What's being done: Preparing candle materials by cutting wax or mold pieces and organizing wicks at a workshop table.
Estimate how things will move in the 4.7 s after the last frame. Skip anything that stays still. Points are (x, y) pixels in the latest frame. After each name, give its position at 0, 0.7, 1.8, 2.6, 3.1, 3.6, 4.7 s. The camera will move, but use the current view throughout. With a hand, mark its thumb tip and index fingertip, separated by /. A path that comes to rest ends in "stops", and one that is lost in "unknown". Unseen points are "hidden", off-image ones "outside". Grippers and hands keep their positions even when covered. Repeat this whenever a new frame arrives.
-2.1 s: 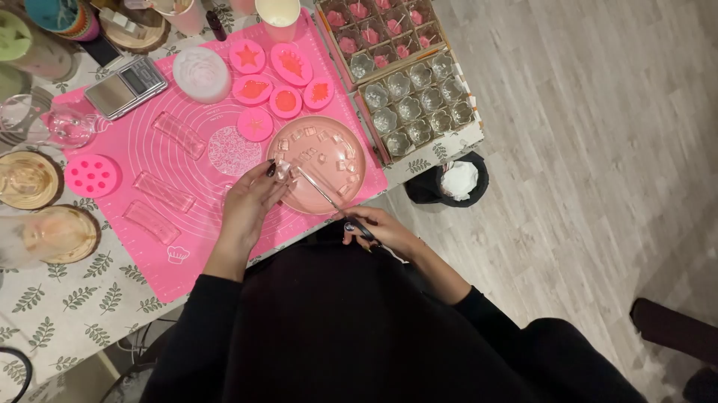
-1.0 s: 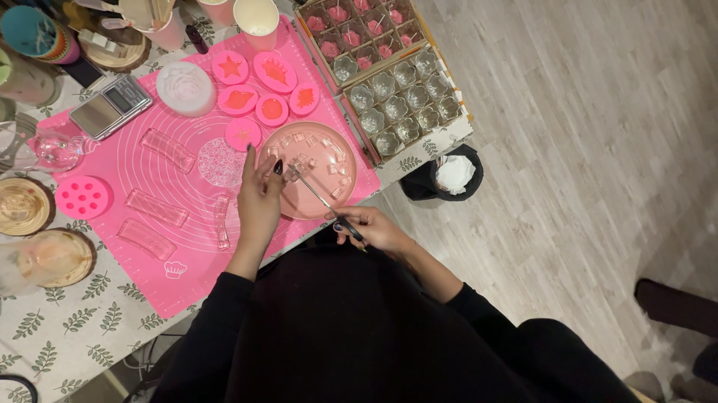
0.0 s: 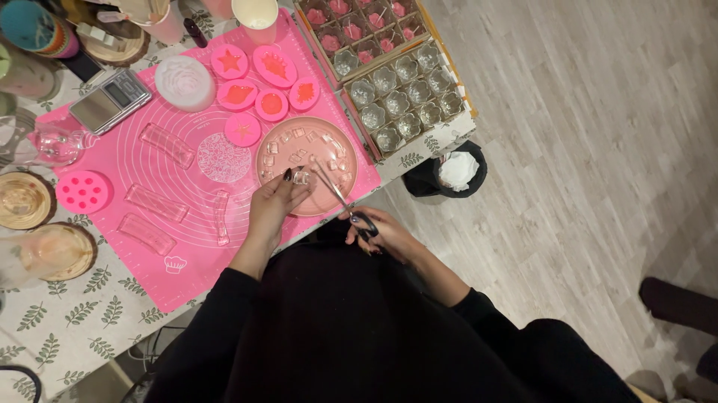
black-handled scissors: (346, 206) (370, 208) (371, 197) (370, 199) stops
short clear gel wax piece: (301, 177) (322, 151) hidden hidden hidden hidden hidden
left hand: (289, 177)/(299, 174) (323, 157)/(317, 125) (291, 171)/(278, 137) (294, 145)/(278, 116) (300, 150)/(284, 118) (295, 160)/(276, 127) (286, 165)/(271, 129)
right hand: (354, 219)/(342, 219) (376, 221)/(364, 216) (377, 203)/(364, 199) (373, 211)/(364, 202) (378, 217)/(368, 207) (373, 215)/(366, 203) (372, 218)/(363, 207)

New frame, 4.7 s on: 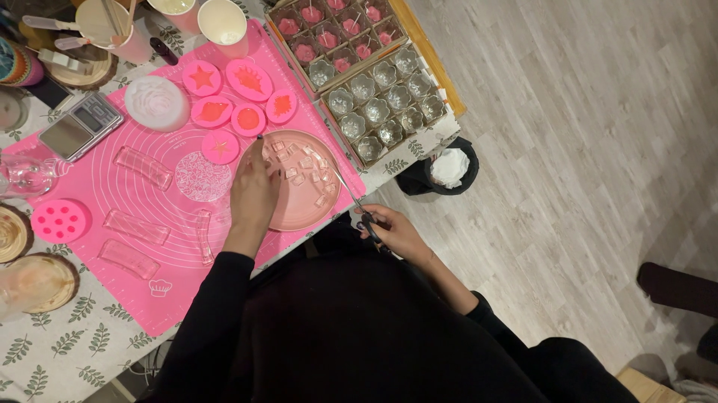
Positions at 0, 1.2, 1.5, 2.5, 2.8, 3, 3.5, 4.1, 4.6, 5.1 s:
left hand: (275, 174)/(257, 139) (266, 175)/(244, 142) (271, 174)/(249, 143) (265, 185)/(247, 146) (272, 189)/(251, 146) (276, 190)/(250, 145) (307, 182)/(291, 140) (303, 185)/(289, 147) (272, 203)/(251, 170) (275, 204)/(253, 169)

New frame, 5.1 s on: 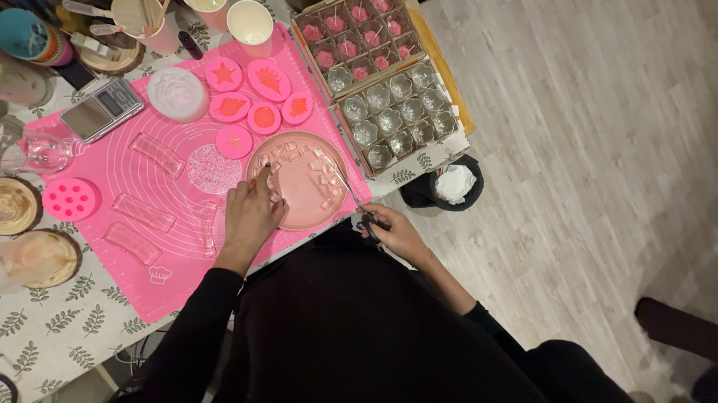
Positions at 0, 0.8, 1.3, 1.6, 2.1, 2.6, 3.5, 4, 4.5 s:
black-handled scissors: (360, 207) (374, 209) (365, 207) (344, 207) (332, 207) (332, 209) (389, 210) (375, 205) (312, 210)
left hand: (281, 203)/(264, 168) (316, 172)/(314, 138) (302, 173)/(278, 145) (287, 173)/(262, 139) (285, 172)/(259, 143) (285, 174)/(263, 148) (312, 176)/(302, 158) (307, 183)/(292, 159) (210, 209)/(173, 187)
right hand: (368, 225)/(359, 212) (377, 227)/(371, 212) (371, 221)/(359, 211) (353, 225)/(338, 211) (338, 225)/(323, 212) (338, 222)/(321, 213) (392, 228)/(379, 220) (378, 222)/(366, 211) (314, 226)/(306, 219)

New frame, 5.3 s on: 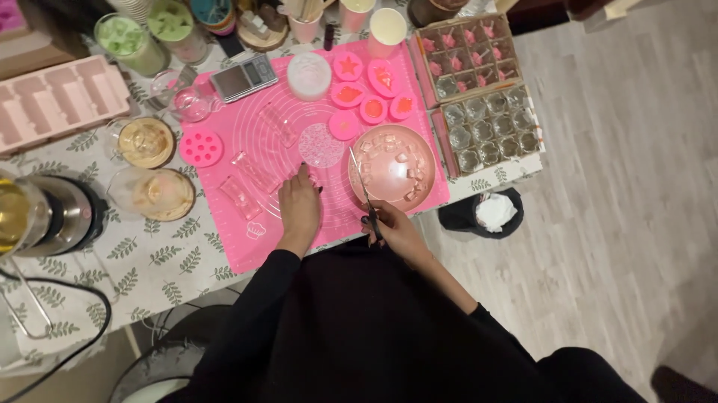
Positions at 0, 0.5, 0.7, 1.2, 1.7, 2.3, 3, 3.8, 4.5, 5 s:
black-handled scissors: (369, 204) (379, 203) (391, 202) (384, 197) (408, 185) (412, 187) (400, 194) (402, 199) (397, 198) (403, 203)
narrow clear gel wax strip: hidden (305, 186) (315, 175) (340, 131) (380, 137) (383, 145) (378, 149) (372, 153) (373, 156) (368, 152)
left hand: (313, 188)/(301, 166) (311, 185)/(307, 180) (307, 175)/(307, 164) (321, 122)/(321, 119) (359, 128)/(363, 128) (366, 135)/(367, 136) (362, 145)/(355, 144) (356, 149)/(358, 149) (357, 155)/(358, 154) (350, 151)/(352, 151)
right hand: (368, 219)/(362, 207) (379, 220)/(374, 208) (390, 221)/(385, 210) (399, 207)/(373, 215) (417, 197)/(393, 197) (416, 199)/(400, 199) (403, 204)/(390, 203) (412, 209)/(391, 214) (399, 212)/(387, 212) (406, 214)/(393, 216)

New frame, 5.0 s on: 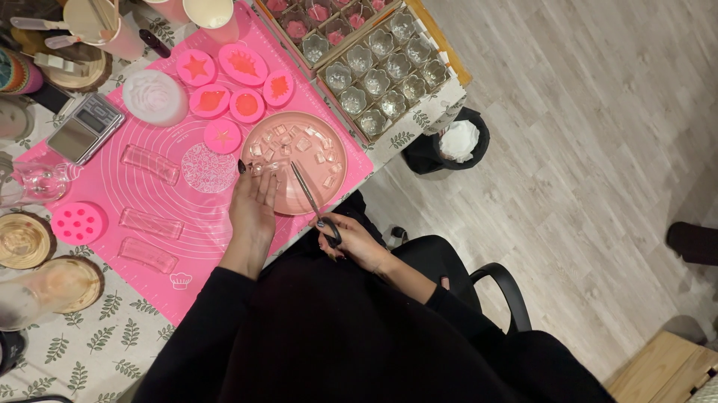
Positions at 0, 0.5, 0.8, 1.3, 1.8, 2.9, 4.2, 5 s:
narrow clear gel wax strip: (263, 168) (271, 170) (277, 167) (287, 167) (294, 162) (285, 164) (273, 165) (278, 168)
left hand: (244, 174)/(251, 170) (254, 174)/(259, 169) (264, 173)/(269, 168) (276, 174)/(282, 171) (282, 166)/(286, 164) (272, 172)/(280, 166) (259, 172)/(259, 168) (269, 173)/(276, 171)
right hand: (321, 223)/(313, 226) (330, 223)/(315, 232) (328, 221)/(313, 228) (328, 219)/(319, 224) (329, 216)/(320, 214) (328, 215)/(315, 225) (329, 217)/(319, 217) (314, 220)/(304, 220)

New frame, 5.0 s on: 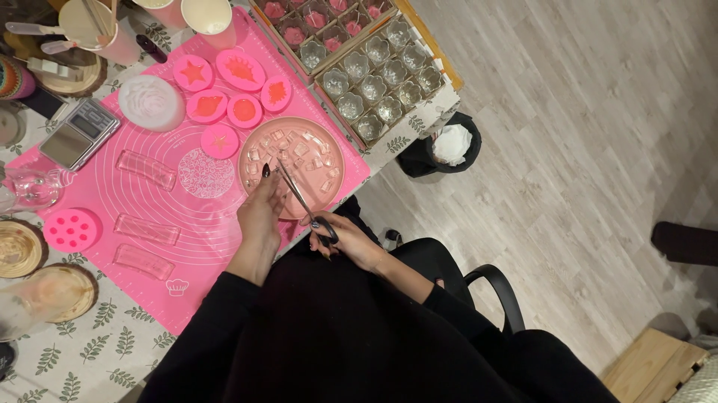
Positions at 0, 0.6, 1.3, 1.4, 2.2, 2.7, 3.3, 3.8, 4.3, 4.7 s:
black-handled scissors: (309, 212) (309, 211) (315, 210) (318, 211) (327, 213) (338, 215) (342, 215) (331, 222) (346, 214) (357, 217)
narrow clear gel wax strip: (276, 172) (282, 170) (263, 175) (265, 173) (300, 175) (315, 175) (308, 182) (301, 184) (306, 190) hidden
left hand: (268, 178)/(274, 176) (272, 174)/(280, 174) (253, 173)/(253, 171) (254, 174)/(256, 174) (292, 178)/(294, 179) (307, 178)/(309, 182) (296, 185)/(301, 188) (292, 189)/(299, 191) (301, 198)/(297, 189) (313, 198)/(308, 192)
right hand: (314, 225)/(303, 225) (313, 227)/(305, 223) (322, 221)/(311, 222) (324, 222)/(312, 224) (331, 230)/(321, 227) (342, 233)/(332, 229) (350, 230)/(338, 229) (339, 243)/(329, 237) (352, 233)/(343, 230) (360, 236)/(353, 231)

